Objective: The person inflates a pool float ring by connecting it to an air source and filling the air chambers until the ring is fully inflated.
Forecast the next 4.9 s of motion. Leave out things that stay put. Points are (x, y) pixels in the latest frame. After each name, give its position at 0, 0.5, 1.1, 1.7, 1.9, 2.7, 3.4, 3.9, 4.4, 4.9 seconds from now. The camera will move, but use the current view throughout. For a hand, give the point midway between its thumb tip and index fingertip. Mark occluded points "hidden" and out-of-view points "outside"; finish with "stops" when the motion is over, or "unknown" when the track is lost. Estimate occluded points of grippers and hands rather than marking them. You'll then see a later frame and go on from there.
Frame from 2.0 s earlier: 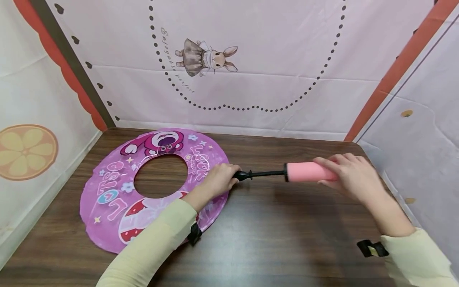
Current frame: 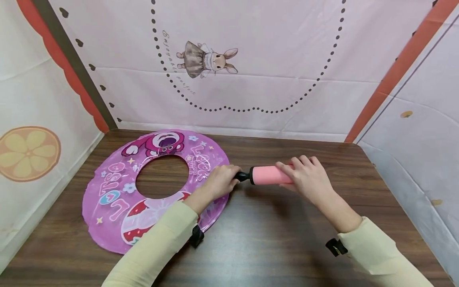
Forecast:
pink hand air pump: (271, 175) (312, 171) (271, 175) (307, 170) (313, 170) (288, 175) (275, 172) (297, 173) (280, 173) (290, 175)
right hand: (278, 175) (322, 172) (279, 174) (318, 170) unknown

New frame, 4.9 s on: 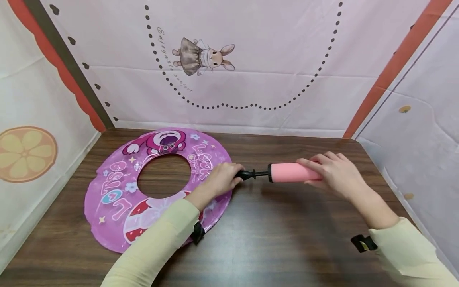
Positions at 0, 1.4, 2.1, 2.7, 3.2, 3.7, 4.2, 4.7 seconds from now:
pink hand air pump: (288, 172) (307, 170) (275, 172) (308, 169) (277, 173) (318, 169) (276, 172) (299, 169)
right hand: (299, 173) (318, 171) (286, 173) (317, 171) (288, 173) (328, 171) (286, 171) (311, 171)

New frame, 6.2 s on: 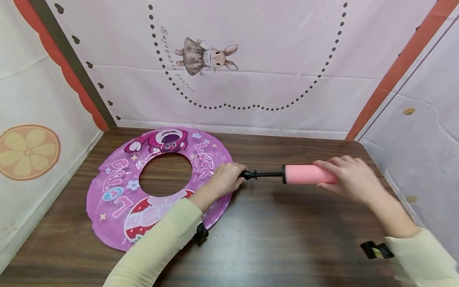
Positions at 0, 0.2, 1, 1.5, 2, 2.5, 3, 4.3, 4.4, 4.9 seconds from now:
pink hand air pump: (302, 174) (281, 174) (316, 169) (277, 172) (291, 174) (290, 174) (279, 173) (290, 174) (300, 174) (283, 172)
right hand: (313, 175) (292, 175) (328, 171) (288, 173) (304, 174) (302, 173) (290, 174) (302, 175) (313, 174) (295, 172)

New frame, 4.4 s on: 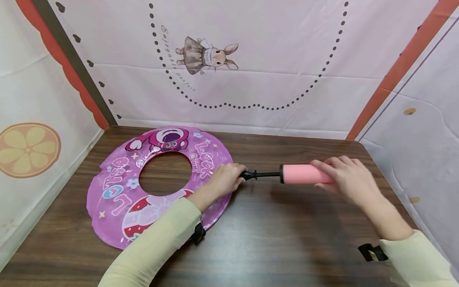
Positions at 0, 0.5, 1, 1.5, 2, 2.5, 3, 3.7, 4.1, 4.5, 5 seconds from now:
pink hand air pump: (299, 174) (282, 172) (281, 173) (310, 173) (275, 173) (320, 169) (282, 172) (316, 170) (288, 169) (280, 174) (324, 170)
right hand: (312, 174) (294, 171) (291, 174) (322, 175) (285, 174) (329, 171) (292, 173) (325, 172) (297, 171) (289, 176) (335, 172)

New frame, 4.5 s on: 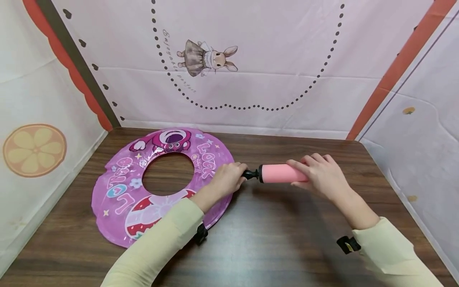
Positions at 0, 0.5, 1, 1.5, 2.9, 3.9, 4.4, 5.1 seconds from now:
pink hand air pump: (279, 173) (322, 168) (279, 171) (296, 174) (319, 171) (310, 170) (280, 170) (315, 169)
right hand: (288, 174) (333, 170) (288, 172) (309, 174) (326, 172) (321, 171) (289, 170) (324, 172)

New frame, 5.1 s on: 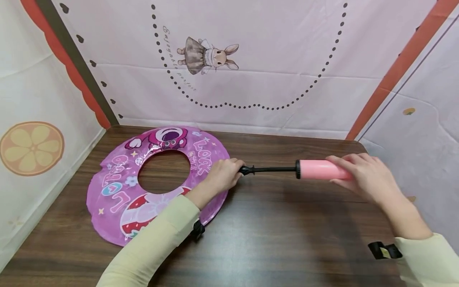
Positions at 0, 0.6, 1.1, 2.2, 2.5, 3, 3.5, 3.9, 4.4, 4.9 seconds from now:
pink hand air pump: (316, 169) (275, 171) (307, 170) (297, 171) (314, 170) (276, 169) (320, 170) (280, 170) (287, 171) (294, 171)
right hand: (325, 172) (284, 171) (317, 171) (310, 172) (324, 172) (285, 171) (329, 171) (288, 171) (296, 171) (305, 170)

